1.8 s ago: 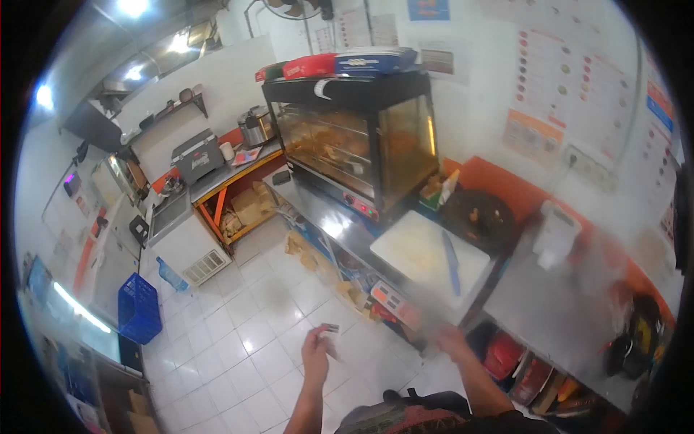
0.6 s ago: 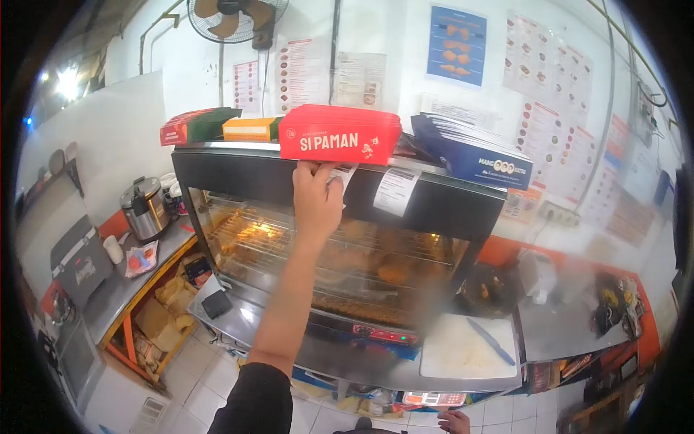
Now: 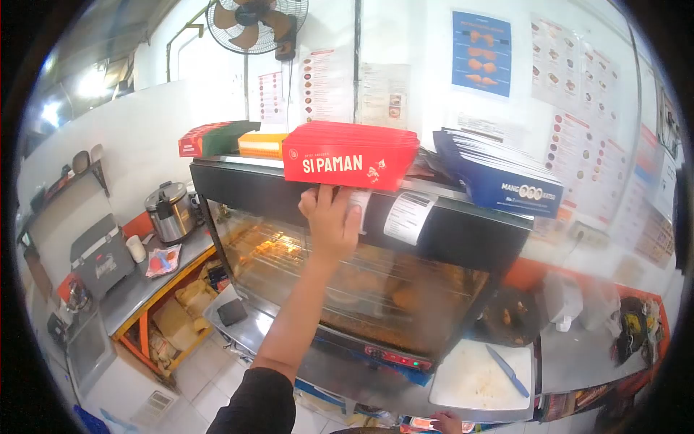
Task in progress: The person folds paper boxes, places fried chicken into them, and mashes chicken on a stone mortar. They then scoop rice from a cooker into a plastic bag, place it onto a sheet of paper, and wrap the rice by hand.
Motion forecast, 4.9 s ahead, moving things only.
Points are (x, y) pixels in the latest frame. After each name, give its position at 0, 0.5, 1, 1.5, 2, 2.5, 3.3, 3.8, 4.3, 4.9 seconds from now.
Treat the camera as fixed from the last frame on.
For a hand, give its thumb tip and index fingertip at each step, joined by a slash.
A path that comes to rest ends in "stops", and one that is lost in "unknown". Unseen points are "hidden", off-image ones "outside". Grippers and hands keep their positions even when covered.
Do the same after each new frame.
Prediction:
red and green paper box: hidden hidden (243, 126) (248, 128) (256, 87) (230, 246) (282, 312) (262, 347) (181, 341) (138, 323)
red and green paper box: hidden hidden hidden hidden hidden hidden (462, 410) (479, 381) stops
left hand: (358, 210)/(352, 184) (309, 224)/(311, 206) (247, 119)/(243, 121) (241, 125)/(238, 124) (247, 84)/(247, 82) (305, 371)/(311, 362) (294, 377)/(292, 373) (265, 385)/(266, 389) (214, 395)/(219, 400) (173, 380)/(181, 380)
right hand: (439, 414)/(433, 416) (427, 399)/(423, 400) (383, 409)/(383, 407) (376, 411)/(375, 410) (378, 421)/(378, 420) (378, 415)/(384, 389) (452, 420)/(458, 418) (487, 414)/(486, 417) (229, 383)/(233, 375) (194, 384)/(202, 369)

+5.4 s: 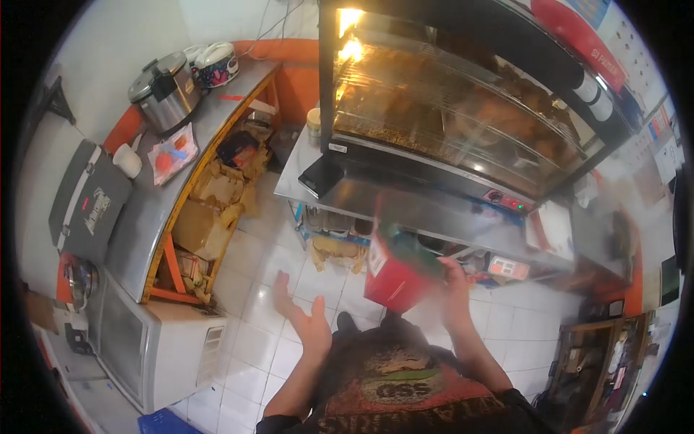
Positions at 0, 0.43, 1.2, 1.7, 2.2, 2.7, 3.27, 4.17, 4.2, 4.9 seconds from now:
red and green paper box: (401, 266) (356, 288) (370, 294) (387, 275) (407, 279) (411, 179) stops
red and green paper box: (551, 229) (551, 229) (551, 229) (551, 229) (551, 229) (551, 229) (554, 227) (567, 244) (564, 247) (566, 239)
left hand: (315, 297)/(288, 276) (352, 299)/(358, 294) (362, 281)/(354, 255) (379, 265)/(381, 255) (420, 244)/(428, 231) (378, 193)/(372, 195) (538, 265)/(541, 256) (552, 272)/(547, 272) (551, 272)/(547, 272) (533, 250)/(526, 243)
right hand: (427, 292)/(436, 262) (399, 305)/(392, 285) (388, 292)/(391, 288) (396, 282)/(401, 283) (442, 265)/(445, 255) (526, 298)/(524, 295) (546, 248)/(545, 250) (564, 265)/(567, 259) (562, 267)/(565, 261) (572, 263)/(570, 252)

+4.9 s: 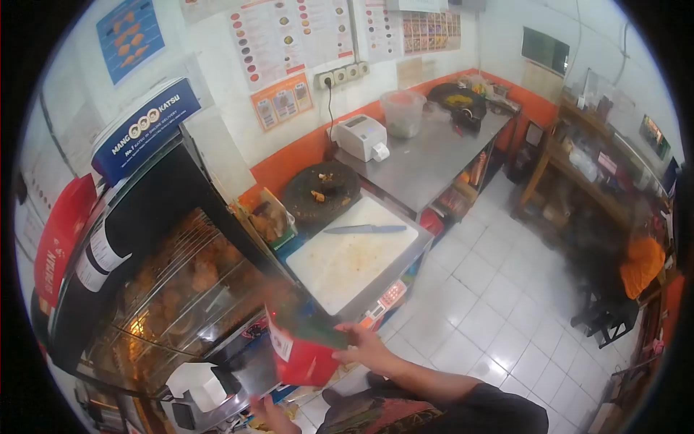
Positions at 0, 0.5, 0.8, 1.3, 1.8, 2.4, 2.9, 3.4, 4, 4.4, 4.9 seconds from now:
red and green paper box: (202, 385) (202, 385) (202, 385) (202, 385) (202, 385) (201, 386) (241, 355) stops
red and green paper box: (300, 342) (272, 366) (257, 381) (228, 379) (260, 368) (285, 325) stops
left hand: (275, 395)/(271, 388) (261, 380)/(263, 375) (244, 371)/(241, 365) (227, 372)/(229, 369) (245, 369)/(241, 362) (226, 382)/(215, 377) (263, 358)/(253, 352) (459, 284)/(475, 268) (461, 129)/(458, 121) unknown
right hand: (335, 356)/(334, 332) (303, 416)/(287, 398) (267, 390)/(271, 380) (237, 377)/(239, 373) (276, 339)/(277, 333) (320, 336)/(321, 328) (342, 323)/(343, 316) (488, 271)/(485, 268) (533, 228)/(530, 231) unknown

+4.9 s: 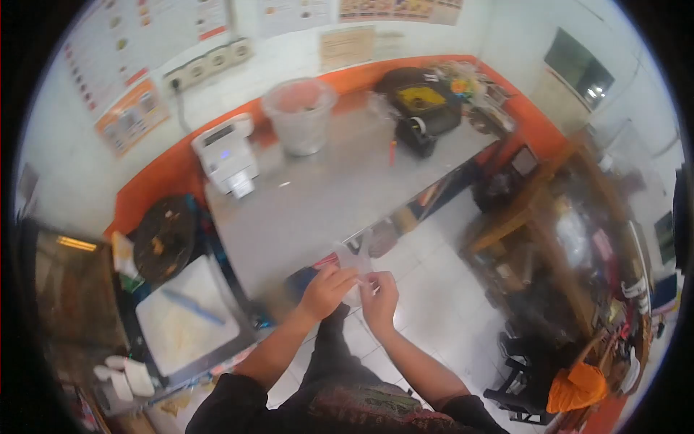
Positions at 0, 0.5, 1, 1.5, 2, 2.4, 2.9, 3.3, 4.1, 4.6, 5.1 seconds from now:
left hand: (344, 283)/(351, 277) (260, 368)/(268, 358) (166, 422)/(173, 402) unknown
right hand: (359, 284)/(370, 277) (273, 384)/(272, 381) outside outside (98, 407)/(97, 404) (78, 378)/(81, 375) (91, 391)/(93, 383) (101, 410)/(98, 399) (108, 417)/(108, 409) stops

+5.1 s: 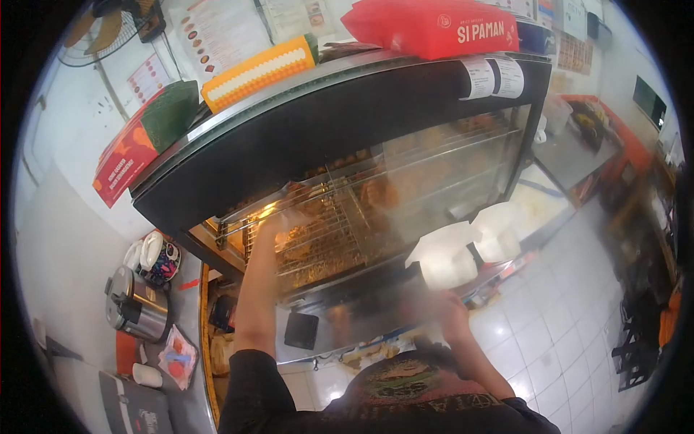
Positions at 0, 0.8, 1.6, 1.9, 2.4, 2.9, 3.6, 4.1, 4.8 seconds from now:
round fried chicken piece: hidden (311, 251) (556, 178) (541, 165) (530, 169) (524, 149) stops
long fried chicken piece: hidden hidden hidden hidden hidden (517, 144) (516, 148) (519, 144) (513, 129)
dark stone pestle: hidden hidden hidden hidden (527, 148) (523, 136) (565, 154) (554, 140) (540, 125)
left hand: (297, 219)/(306, 212) (307, 261)/(303, 233) (563, 183)/(550, 174) (551, 172)/(534, 160) (540, 173)/(522, 165) (530, 155)/(516, 139) (509, 143)/(501, 144) (515, 147)/(511, 142) (508, 145)/(506, 142)
right hand: (443, 302)/(443, 291) (451, 296)/(451, 288) (598, 228)/(597, 228) (602, 211)/(601, 211) (535, 151)/(532, 145) (523, 142)/(521, 137) (564, 155)/(561, 156) (555, 142)/(551, 144) (536, 133)/(535, 122)

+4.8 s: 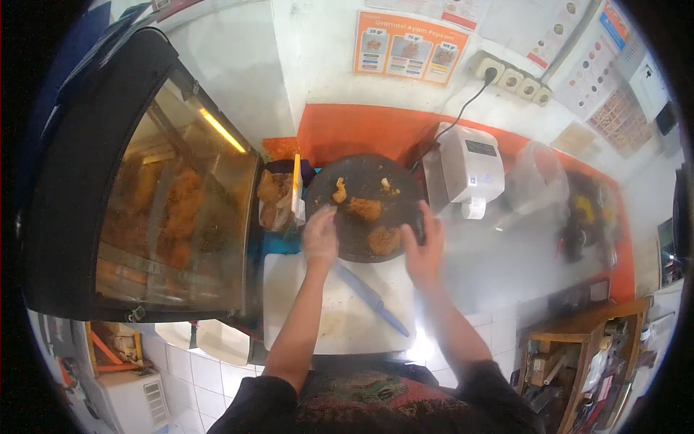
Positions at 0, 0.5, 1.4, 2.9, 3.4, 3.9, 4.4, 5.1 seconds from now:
dark stone pestle: (418, 226) (372, 241) (363, 211) (385, 207) (366, 210) (385, 187) (366, 184) (362, 183)
left hand: (331, 223)/(335, 215) (323, 307)/(326, 300) (306, 323)/(310, 318) (304, 330)/(308, 323) (309, 330)/(315, 327) (307, 331)/(313, 327) (301, 332)/(308, 328) (301, 328)/(309, 325)
right hand: (400, 234)/(416, 209) (370, 238)/(378, 212) (357, 217)/(365, 197) (370, 209)/(386, 190) (359, 215)/(370, 193) (372, 205)/(386, 181) (355, 188)/(367, 168) (355, 181)/(365, 166)

